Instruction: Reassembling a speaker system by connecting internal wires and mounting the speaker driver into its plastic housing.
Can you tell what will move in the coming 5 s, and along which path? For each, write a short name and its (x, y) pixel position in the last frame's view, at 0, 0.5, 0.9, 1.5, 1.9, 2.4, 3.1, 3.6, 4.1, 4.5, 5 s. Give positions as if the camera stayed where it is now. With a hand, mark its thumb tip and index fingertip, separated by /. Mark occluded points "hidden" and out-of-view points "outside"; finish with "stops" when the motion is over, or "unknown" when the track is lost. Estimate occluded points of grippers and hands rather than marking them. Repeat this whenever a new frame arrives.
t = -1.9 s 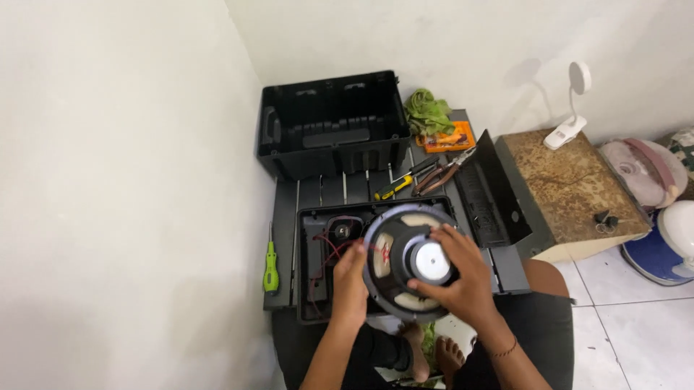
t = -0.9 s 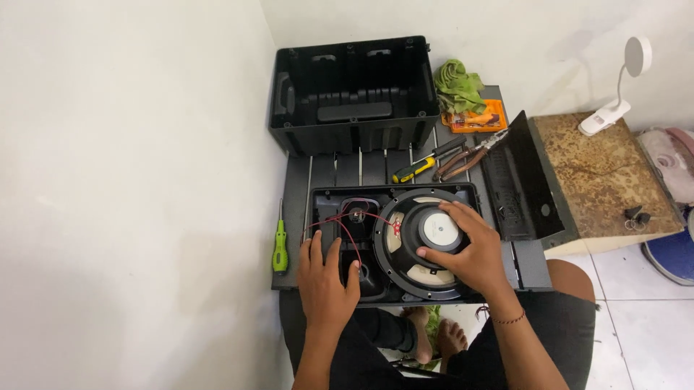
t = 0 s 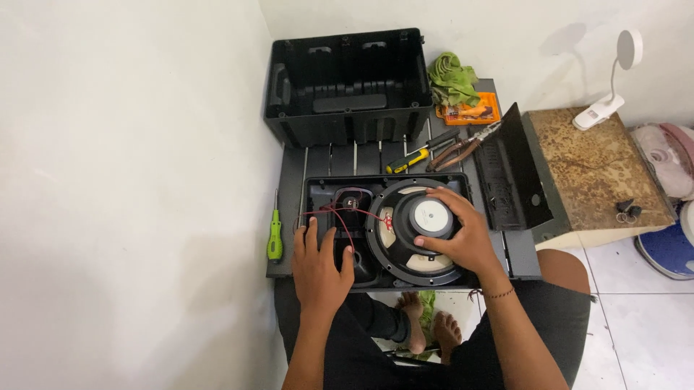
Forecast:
red speaker wire: (342, 210) (342, 210) (342, 210) (342, 210) (342, 210) (342, 210) (342, 210) (341, 207) (335, 198) (340, 195) (341, 192)
left hand: (348, 247)/(333, 230) (350, 249)/(338, 245) (349, 250)/(336, 242) (380, 246)/(361, 224) (378, 245)/(362, 221) (375, 255)/(363, 217) (356, 246)/(357, 227) (295, 228)/(300, 219) (307, 232)/(308, 223) (320, 238)/(320, 230) (332, 236)/(331, 229)
right hand: (411, 239)/(428, 197) (410, 243)/(421, 197) (412, 245)/(424, 198) (493, 225)/(499, 211) (471, 249)/(479, 230) (446, 235)/(456, 200) (426, 240)/(440, 201) stops

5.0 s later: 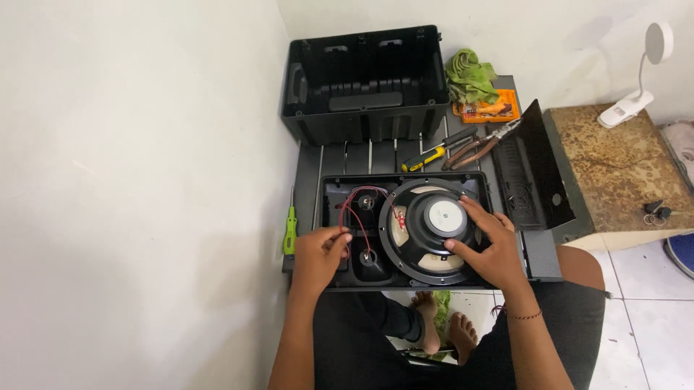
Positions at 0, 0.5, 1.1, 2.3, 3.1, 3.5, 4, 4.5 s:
red speaker wire: (356, 192) (353, 196) (345, 197) (355, 193) (357, 213) (356, 213) (363, 222) (366, 220)
left hand: (346, 235)/(346, 228) (331, 230)/(326, 224) (336, 253)/(334, 247) (328, 228)/(323, 217) (333, 260)/(335, 257) (336, 255)/(330, 246) (338, 259)/(337, 251) (345, 251)/(340, 240)

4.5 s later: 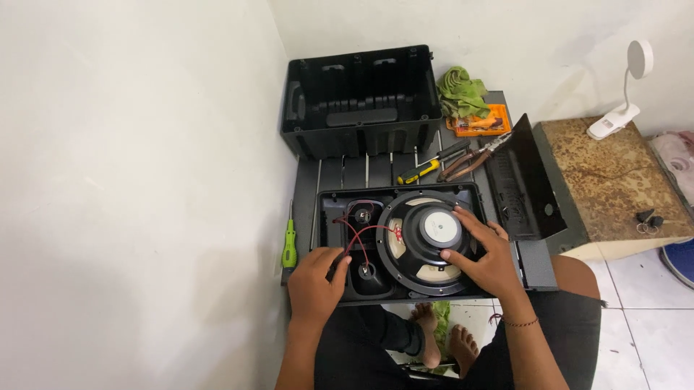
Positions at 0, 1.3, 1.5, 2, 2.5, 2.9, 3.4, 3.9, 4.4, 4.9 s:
red speaker wire: (364, 230) (375, 241) (379, 240) (380, 246) (383, 249) (381, 239) (369, 238) (374, 239) stops
left hand: (345, 261)/(340, 250) (334, 264)/(337, 257) (339, 268)/(343, 257) (338, 268)/(341, 265) (334, 274)/(337, 270) (331, 266)/(333, 260) (333, 268)/(332, 257) (335, 258)/(340, 259) (347, 263)/(339, 263) (346, 257)/(347, 258)

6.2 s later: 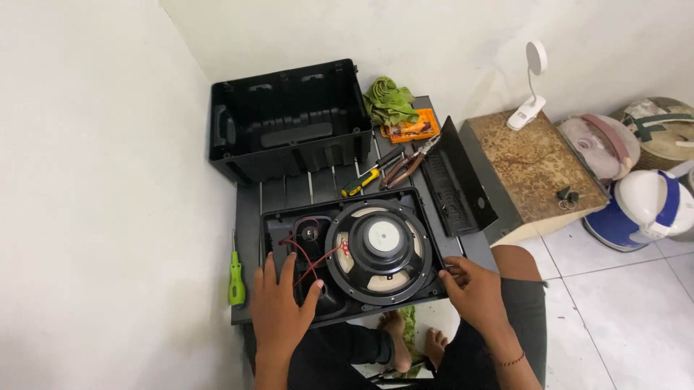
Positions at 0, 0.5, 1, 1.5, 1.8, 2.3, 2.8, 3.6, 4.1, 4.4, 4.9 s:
left hand: (318, 283)/(290, 254) (314, 282)/(287, 255) (362, 292)/(339, 251) (362, 292)/(343, 251) (360, 291)/(341, 251) (377, 331)/(361, 246) (354, 298)/(330, 268) (371, 306)/(334, 276) (371, 308)/(335, 278) (376, 310)/(336, 274) (393, 311)/(362, 254)
right hand: (445, 275)/(448, 260) (439, 273)/(442, 260) (454, 222)/(456, 216) (454, 217)/(455, 216) (451, 224)/(453, 219) (431, 273)/(430, 269) (427, 263)/(427, 257) (420, 252)/(419, 246) (418, 250)/(417, 247) (439, 252)/(439, 245) (434, 277)/(433, 271)

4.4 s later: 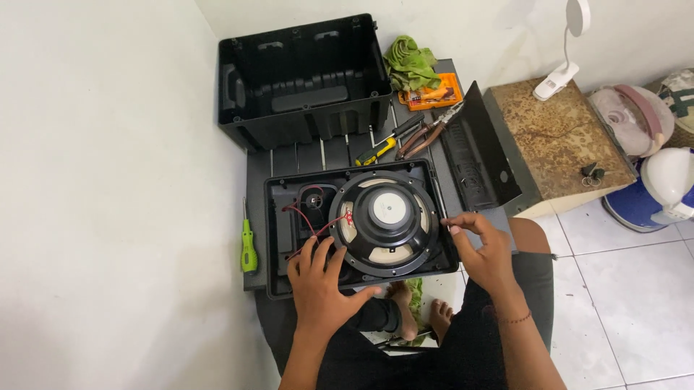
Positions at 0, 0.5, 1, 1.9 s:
left hand: (383, 288)/(343, 250) (400, 289)/(372, 230) stops
right hand: (453, 231)/(453, 225) (446, 257)/(444, 251) (438, 252)/(440, 250) (434, 253)/(435, 249)

